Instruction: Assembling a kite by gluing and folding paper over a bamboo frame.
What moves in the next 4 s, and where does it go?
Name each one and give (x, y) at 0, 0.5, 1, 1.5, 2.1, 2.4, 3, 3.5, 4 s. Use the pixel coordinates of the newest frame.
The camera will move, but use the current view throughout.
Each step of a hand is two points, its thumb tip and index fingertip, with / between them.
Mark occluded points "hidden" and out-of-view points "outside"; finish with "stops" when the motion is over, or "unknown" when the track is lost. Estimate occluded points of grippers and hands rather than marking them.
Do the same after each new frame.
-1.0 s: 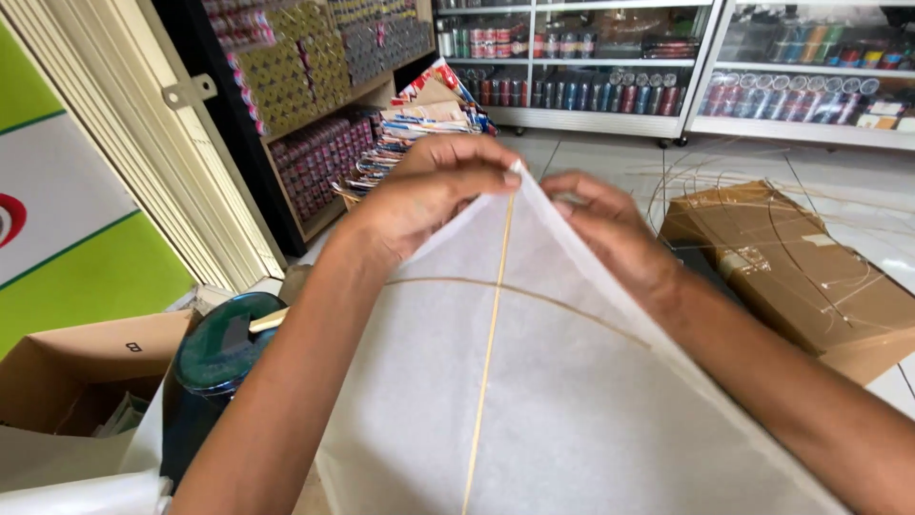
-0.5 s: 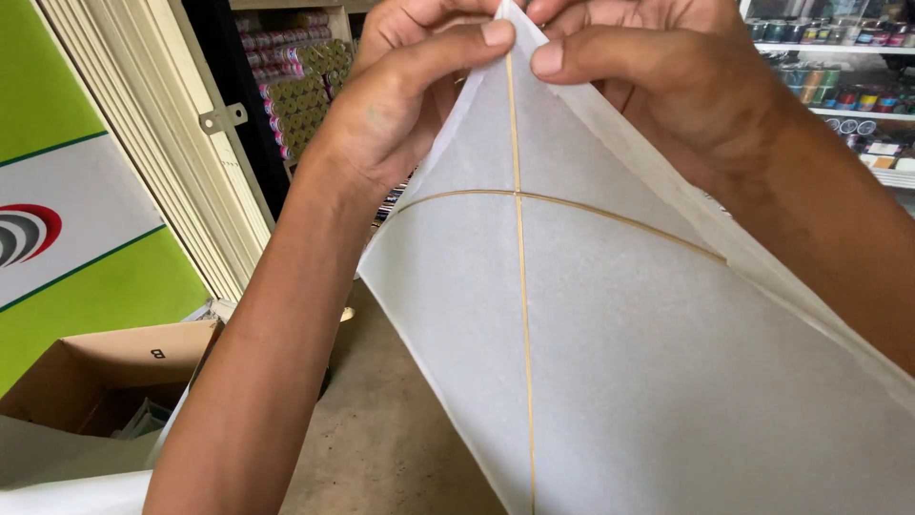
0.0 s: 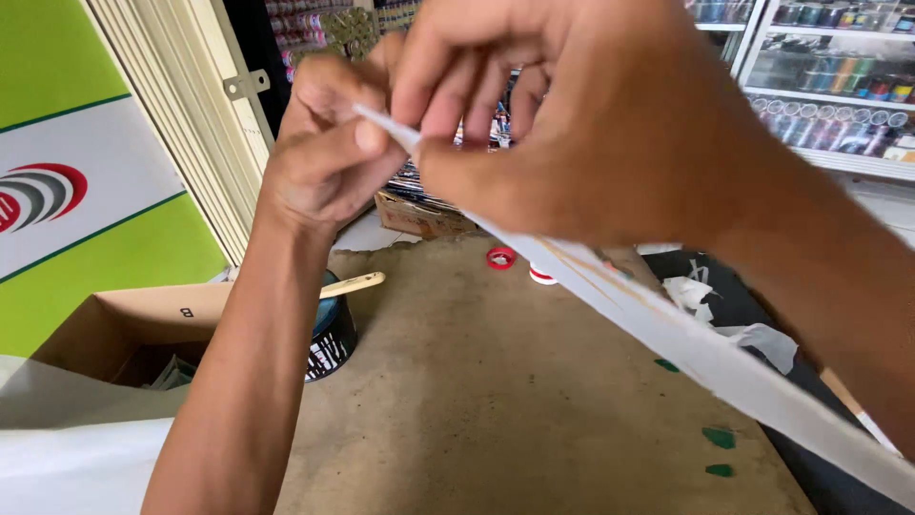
white paper kite: (643, 315) (561, 384) (534, 426) (530, 414) (526, 409) (523, 405) (511, 406) (499, 410) (499, 404)
left hand: (377, 136)/(373, 104) (344, 326)/(371, 334) (367, 385)/(377, 368) (377, 379)/(382, 363) (383, 400)/(389, 371) (385, 402)/(390, 374) (463, 401)/(459, 357) (472, 404)/(474, 349) (471, 403)/(471, 350)
right hand: (432, 136)/(422, 136) (381, 408)/(368, 403) (483, 345)/(486, 337) (553, 336)/(547, 308) (558, 318)/(549, 298) (553, 316)/(545, 297) (545, 320)/(537, 304) (521, 402)/(505, 363) (558, 333)/(548, 318)

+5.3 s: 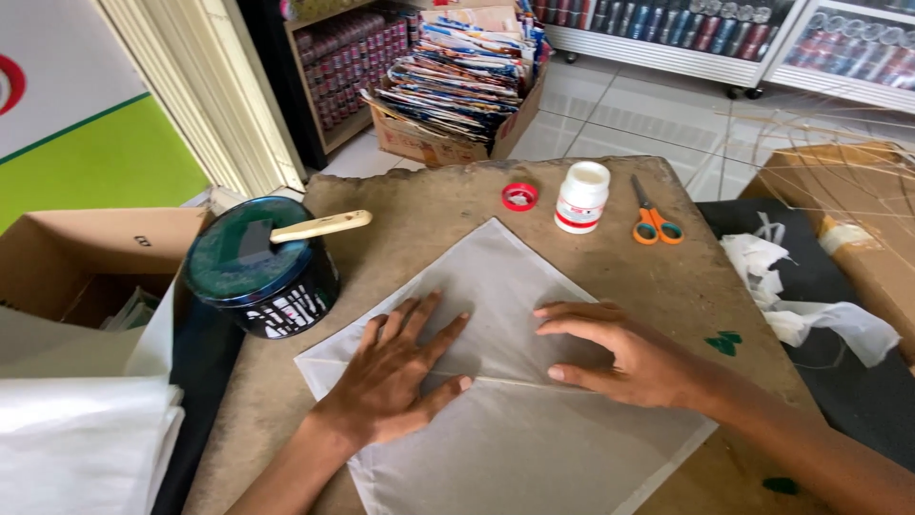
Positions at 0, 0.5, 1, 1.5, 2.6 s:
wooden-handled paintbrush: (305, 230) (305, 230) (306, 229) (294, 225) (404, 336)
left hand: (467, 383)/(467, 317) (466, 382)/(461, 319) (351, 403)/(362, 379) (325, 432)/(340, 386) (287, 371)/(297, 372)
right hand: (554, 374)/(536, 337) (540, 365)/(528, 323) (329, 221)/(354, 214) (294, 214)/(298, 212) (418, 314)/(410, 320)

